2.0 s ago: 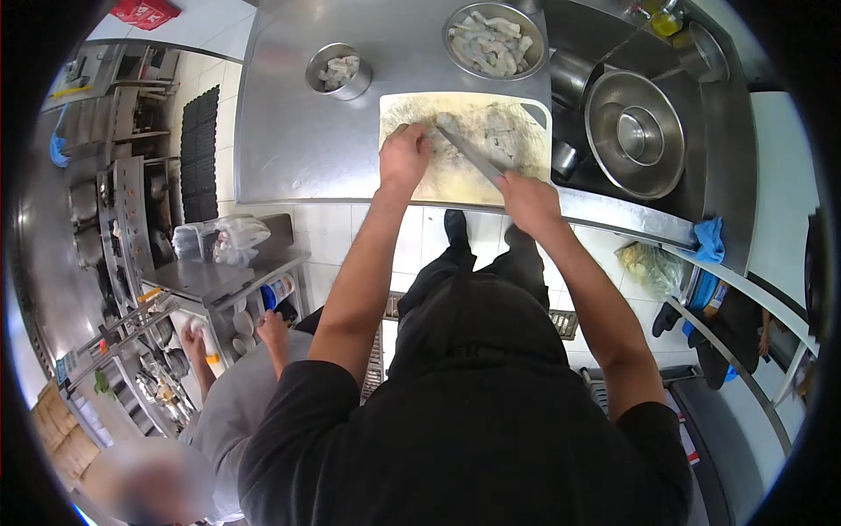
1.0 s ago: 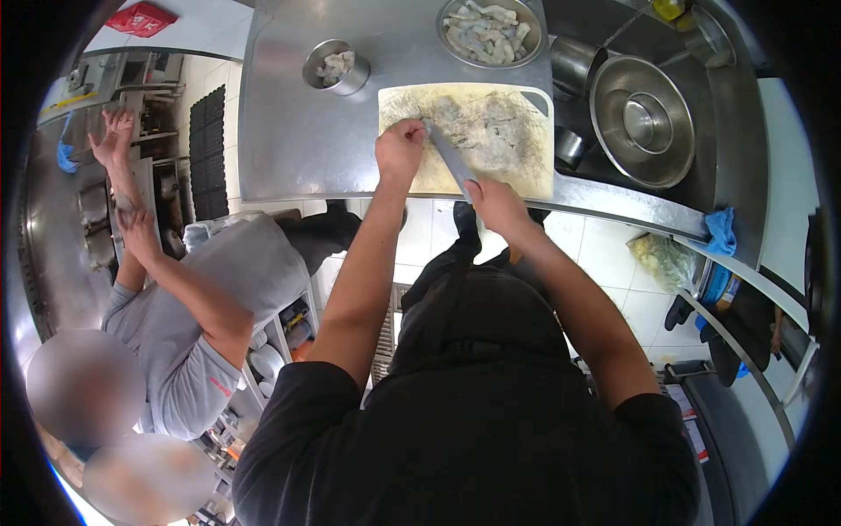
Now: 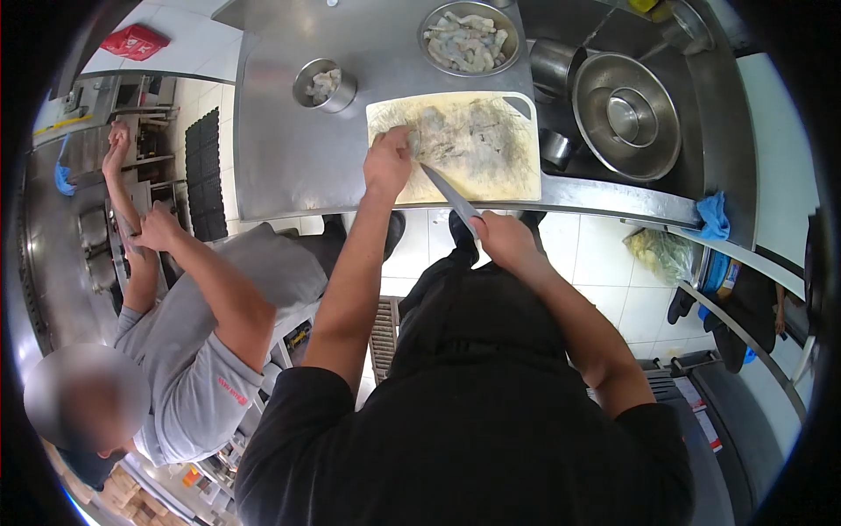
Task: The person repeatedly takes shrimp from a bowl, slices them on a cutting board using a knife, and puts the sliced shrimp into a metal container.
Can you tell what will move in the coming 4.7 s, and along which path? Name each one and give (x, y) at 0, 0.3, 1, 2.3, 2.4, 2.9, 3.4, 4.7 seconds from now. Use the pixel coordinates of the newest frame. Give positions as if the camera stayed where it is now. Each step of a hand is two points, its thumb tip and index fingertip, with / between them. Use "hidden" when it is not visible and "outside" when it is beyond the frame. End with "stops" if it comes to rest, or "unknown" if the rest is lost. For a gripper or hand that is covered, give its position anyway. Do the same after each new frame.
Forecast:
large kitchen knife: (459, 204) (478, 188) (464, 190) (470, 199) (467, 198) stops
raw peeled shrimp: (414, 141) (407, 143) (404, 150) (415, 160) stops
left hand: (403, 149)/(406, 136) (399, 150)/(405, 141) (399, 162)/(402, 153) (418, 165)/(411, 154) (419, 168)/(412, 159) stops
right hand: (473, 222)/(486, 228) (492, 209)/(503, 214) (482, 210)/(491, 216) (489, 219)/(499, 220) (484, 219)/(495, 219) (486, 211)/(496, 212) (484, 215)/(494, 214) (484, 208)/(491, 216)

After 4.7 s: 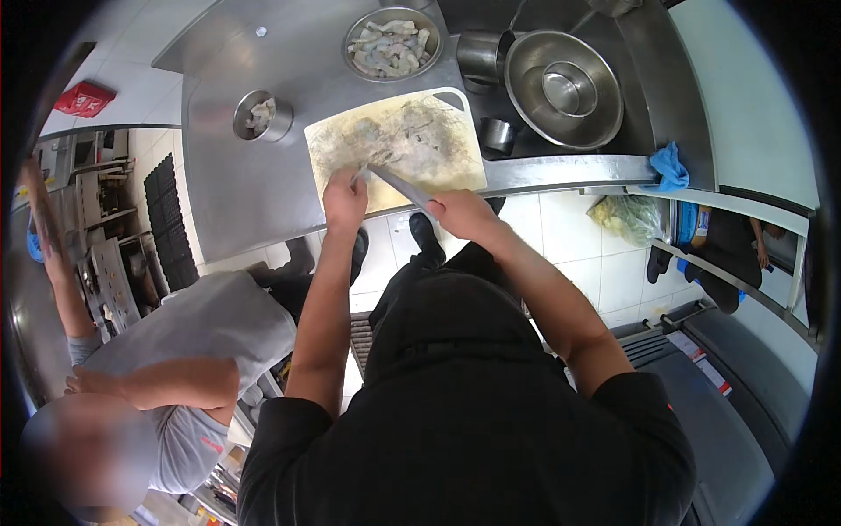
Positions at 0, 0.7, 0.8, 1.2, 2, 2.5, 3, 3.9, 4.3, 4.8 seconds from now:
large kitchen knife: (411, 193) (411, 188) (406, 191) (403, 187) (455, 157) (441, 162) (386, 123) (411, 177) (413, 171) (405, 148)
raw peeled shrimp: (360, 174) (358, 169) (356, 171) (360, 173) (253, 122) hidden hidden hidden hidden hidden
left hand: (359, 178)/(356, 173) (357, 175)/(353, 167) (357, 176)/(354, 167) (358, 177)/(355, 168) (248, 124)/(241, 115) (368, 128)/(362, 119) (362, 133)/(359, 123) (358, 135)/(357, 123) (363, 140)/(372, 131) (366, 146)/(359, 136)
right hand: (429, 206)/(439, 212) (427, 203)/(438, 208) (425, 206)/(436, 208) (428, 205)/(429, 202) (471, 184)/(479, 186) (459, 176)/(467, 180) (398, 128)/(412, 135) (425, 193)/(436, 198) (431, 186)/(441, 192) (424, 165)/(433, 167)

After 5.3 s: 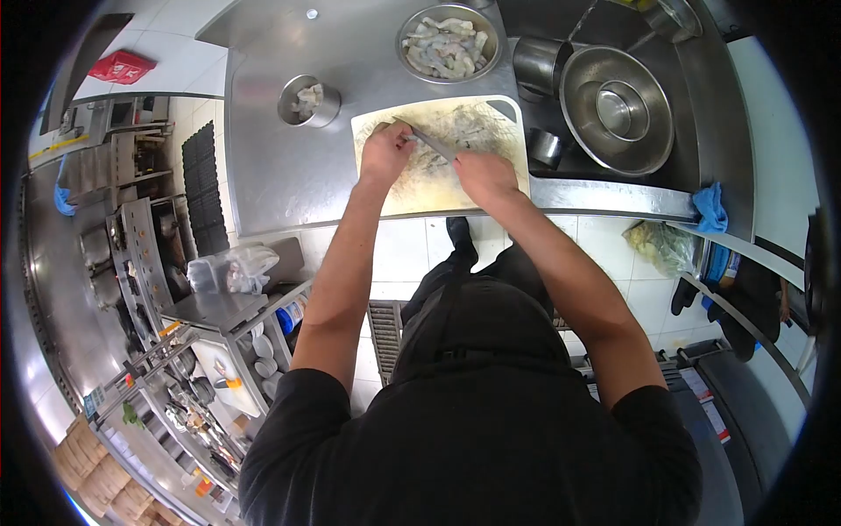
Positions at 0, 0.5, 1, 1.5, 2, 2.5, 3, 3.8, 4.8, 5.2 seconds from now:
large kitchen knife: (442, 150) (450, 170) (467, 194) (480, 187) (493, 195) (507, 193) (507, 183) (449, 168) (448, 173) (452, 193)
raw peeled shrimp: (409, 137) (411, 137) (408, 141) (415, 136) (303, 90) hidden hidden hidden hidden hidden
raw peeled shrimp: hidden hidden hidden hidden hidden (437, 51) (408, 81) (397, 147) (411, 156) (411, 158)
left hand: (413, 145)/(409, 134) (408, 145)/(406, 136) (406, 144)/(398, 129) (418, 143)/(408, 130) (294, 82)/(286, 75) (464, 72)/(455, 66) (419, 83)/(407, 86) (405, 153)/(403, 146) (410, 162)/(409, 156) (410, 161)/(405, 155)
right hand: (455, 164)/(464, 166) (467, 193)/(474, 196) (487, 217)/(496, 219) (498, 211)/(508, 213) (511, 219)/(519, 219) (525, 210)/(533, 211) (532, 207)/(538, 208) (478, 189)/(479, 184) (461, 184)/(473, 194) (463, 210)/(470, 216)

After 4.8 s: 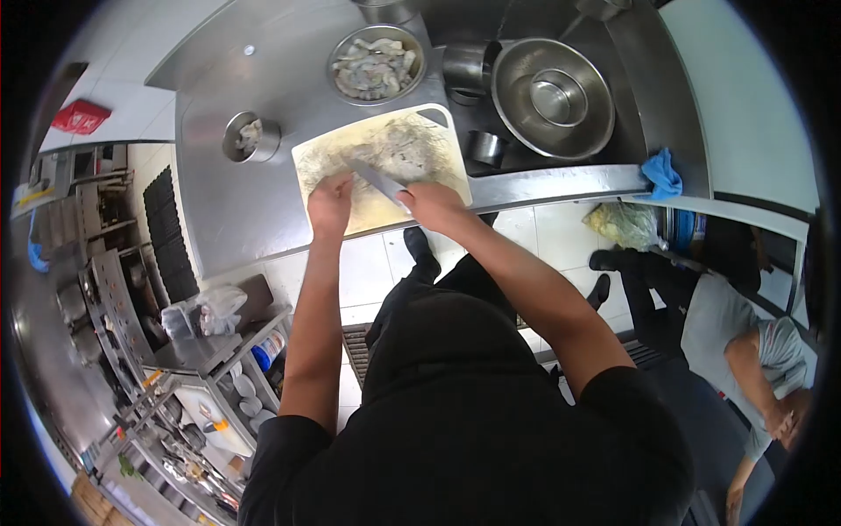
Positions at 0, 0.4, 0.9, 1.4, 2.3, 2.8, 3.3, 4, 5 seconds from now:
large kitchen knife: (386, 187) (392, 205) (392, 211) (390, 217) (423, 218) (391, 229) (388, 232) (393, 229) (386, 228)
raw peeled shrimp: (350, 176) (351, 178) (351, 180) (351, 184) (351, 174) (344, 190) (342, 209) stops
left hand: (350, 183)/(348, 177) (349, 181)/(345, 176) (348, 187)/(344, 184) (348, 190)/(344, 189) (343, 188)/(347, 176) (337, 200)/(336, 192) (339, 219)/(335, 214) stops
right hand: (400, 195)/(414, 204) (404, 221)/(414, 225) (403, 227)/(414, 231) (402, 232)/(415, 236) (439, 237)/(452, 241) (408, 248)/(421, 248) stops

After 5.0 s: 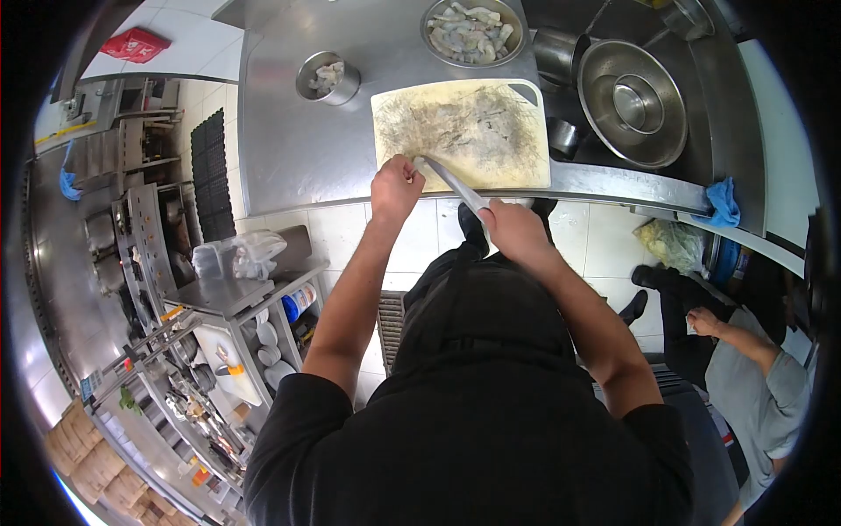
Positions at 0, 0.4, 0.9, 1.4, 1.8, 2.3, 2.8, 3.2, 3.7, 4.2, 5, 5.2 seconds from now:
large kitchen knife: (464, 192) (465, 194) (472, 187) (512, 162) (528, 196) (511, 153) (476, 129) (477, 151) (489, 182) (491, 157) (501, 156) (505, 160)
raw peeled shrimp: (417, 163) (418, 167) (404, 176) (322, 78) hidden hidden hidden hidden hidden hidden hidden hidden
raw peeled shrimp: (436, 121) (436, 121) (436, 121) (436, 121) (436, 121) (441, 121) (436, 126) (436, 125) (440, 123) (438, 124) (393, 122) (313, 75)
left hand: (416, 173)/(408, 171) (419, 177)/(412, 175) (405, 176)/(399, 174) (317, 81)/(311, 76) (433, 110)/(432, 92) (440, 123)/(449, 112) (441, 125)/(438, 116) (441, 125)/(437, 118) (437, 125)/(439, 113) (438, 129)/(436, 119) (396, 119)/(395, 109) (309, 83)/(305, 67)
right hand: (484, 212)/(496, 216) (481, 213)/(494, 215) (488, 207)/(502, 210) (528, 190)/(537, 196) (545, 218)/(552, 229) (528, 172)/(534, 180) (491, 139)/(499, 147) (488, 162)/(496, 173) (503, 201)/(513, 211) (507, 178)/(514, 185) (515, 178)/(522, 188) (519, 182)/(527, 192)

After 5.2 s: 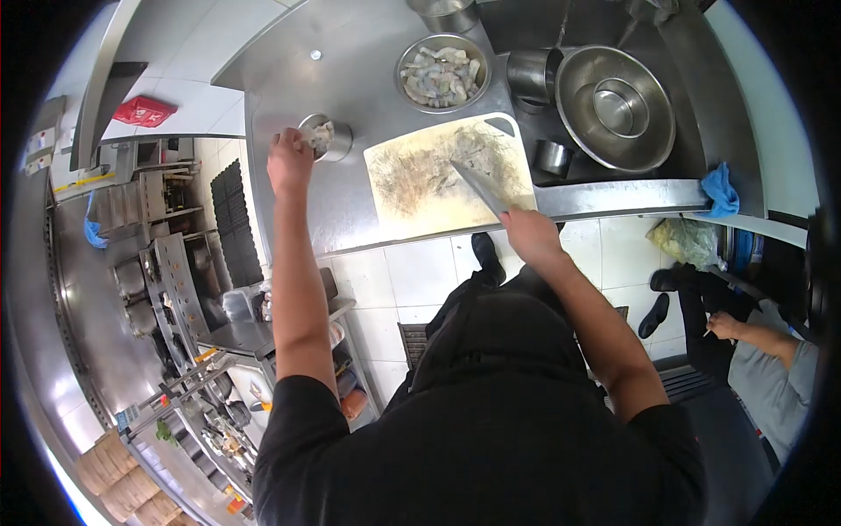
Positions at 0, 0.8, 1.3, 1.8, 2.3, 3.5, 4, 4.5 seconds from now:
large kitchen knife: (488, 196) (505, 202) (505, 201) (476, 201) (461, 197) (454, 207) (454, 217) (467, 240)
raw peeled shrimp: hidden (425, 91) (406, 119) (426, 182) (421, 186) stops
left hand: (304, 149)/(297, 135) (418, 104)/(414, 97) (416, 124)/(399, 126) (426, 190)/(422, 180) (426, 191)/(421, 185) (422, 195)/(420, 190) (423, 197)/(418, 195) (418, 196)/(416, 187)
right hand: (503, 215)/(514, 223) (522, 218)/(532, 225) (526, 220)/(535, 225) (503, 218)/(506, 213) (492, 217)/(490, 210) (465, 220)/(476, 229) (466, 232)/(479, 240) (482, 256)/(496, 262)

